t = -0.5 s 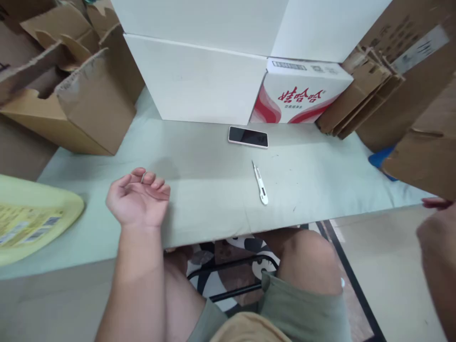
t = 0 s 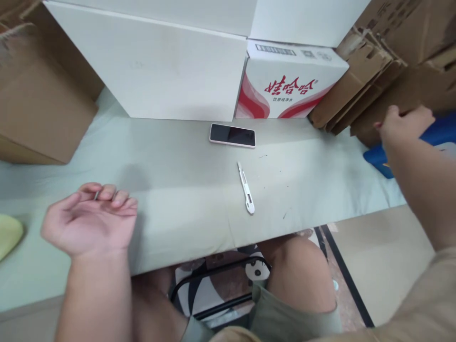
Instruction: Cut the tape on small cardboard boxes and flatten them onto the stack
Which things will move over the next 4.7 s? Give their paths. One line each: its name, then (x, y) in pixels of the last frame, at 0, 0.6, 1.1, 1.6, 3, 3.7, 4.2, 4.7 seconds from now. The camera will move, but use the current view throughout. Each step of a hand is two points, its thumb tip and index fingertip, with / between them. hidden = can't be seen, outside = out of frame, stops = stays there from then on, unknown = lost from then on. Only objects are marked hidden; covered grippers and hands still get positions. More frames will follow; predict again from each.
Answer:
small brown cardboard box: (41, 109) (41, 109) (41, 109) (60, 117) (197, 223) (180, 214) (211, 170) (187, 202)
left hand: (82, 199)/(93, 194) (73, 205)/(89, 193) outside/(5, 219) outside (75, 224)/(82, 188) (59, 210)/(75, 196) (136, 201)/(172, 217) (101, 216)/(106, 174)

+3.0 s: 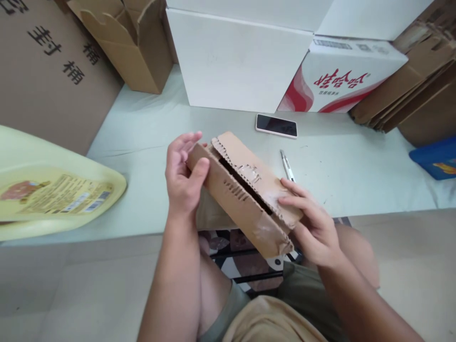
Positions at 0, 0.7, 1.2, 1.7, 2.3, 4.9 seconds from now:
small brown cardboard box: (244, 195) (226, 188) (258, 151) (233, 177) (238, 177) (266, 182)
white utility knife: (287, 168) (287, 168) (287, 168) (287, 168) (287, 168) (358, 256)
left hand: (206, 161)/(197, 141) (173, 159)/(181, 151) (219, 161)/(231, 184) (206, 165)/(197, 139) (215, 171)/(210, 150) (246, 176)/(239, 165)
right hand: (287, 216)/(276, 202) (295, 209)/(271, 199) (282, 218)/(284, 179) (261, 211)/(253, 205) (288, 192)/(289, 179) (361, 265)/(352, 250)

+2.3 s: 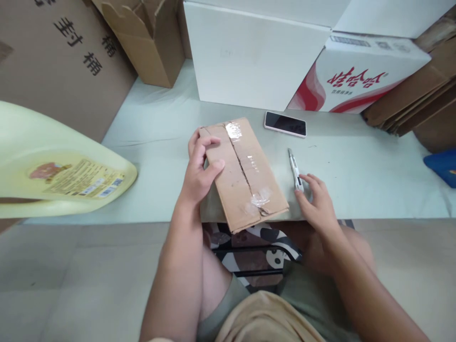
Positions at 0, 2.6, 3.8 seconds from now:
small brown cardboard box: (244, 173) (278, 181) (275, 184)
white utility knife: (296, 171) (370, 258) (407, 284)
left hand: (223, 164)/(219, 144) (253, 171)/(246, 160) (251, 167)/(248, 160)
right hand: (294, 191)/(295, 178) (365, 264)/(357, 247) (382, 279)/(358, 258)

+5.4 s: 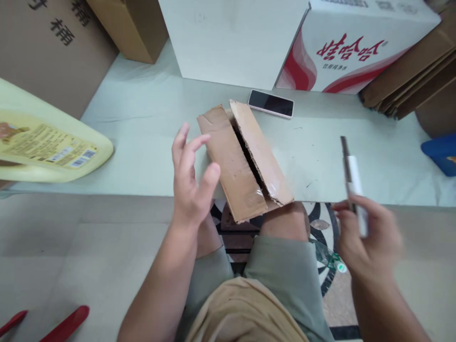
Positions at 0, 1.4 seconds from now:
small brown cardboard box: (244, 161) (232, 167)
white utility knife: (354, 188) (299, 177)
left hand: (222, 169)/(212, 141) (203, 191)/(183, 177)
right hand: (343, 216)/(336, 203) (267, 210)/(272, 184)

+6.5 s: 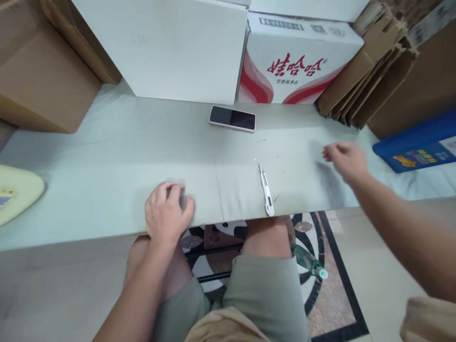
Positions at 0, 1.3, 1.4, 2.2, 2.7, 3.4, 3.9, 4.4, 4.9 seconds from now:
small brown cardboard box: (44, 81) (44, 81) (44, 81) (200, 184) (194, 185) (211, 187) (206, 184) (209, 140) (198, 168)
left hand: (185, 196)/(184, 189) outside/(21, 197) outside/(21, 199) outside/(46, 171) (121, 163)/(104, 142) (127, 163)/(120, 136) (107, 155)/(126, 143) unknown
right hand: (323, 148)/(321, 155) (130, 146)/(117, 137) (55, 131)/(22, 112) (187, 198)/(200, 169) (218, 194)/(208, 181) (222, 196)/(219, 182) (232, 184)/(223, 171) (202, 181)/(193, 148) (195, 187)/(185, 175)

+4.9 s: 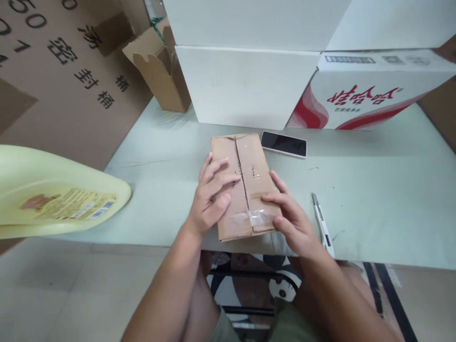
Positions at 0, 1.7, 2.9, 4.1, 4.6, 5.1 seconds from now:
small brown cardboard box: (244, 185) (261, 185) (286, 187) (281, 252) (279, 249) (264, 242)
white utility knife: (322, 226) (352, 264) (378, 246) (335, 197) (335, 197) hidden
left hand: (222, 192)/(228, 171) (255, 217)/(264, 195) (278, 228)/(262, 195) (235, 191)/(225, 201) unknown
right hand: (271, 218)/(258, 202) (319, 240)/(312, 229) (345, 223)/(349, 215) (339, 229)/(298, 209) (331, 203)/(302, 197) (327, 197)/(309, 183)

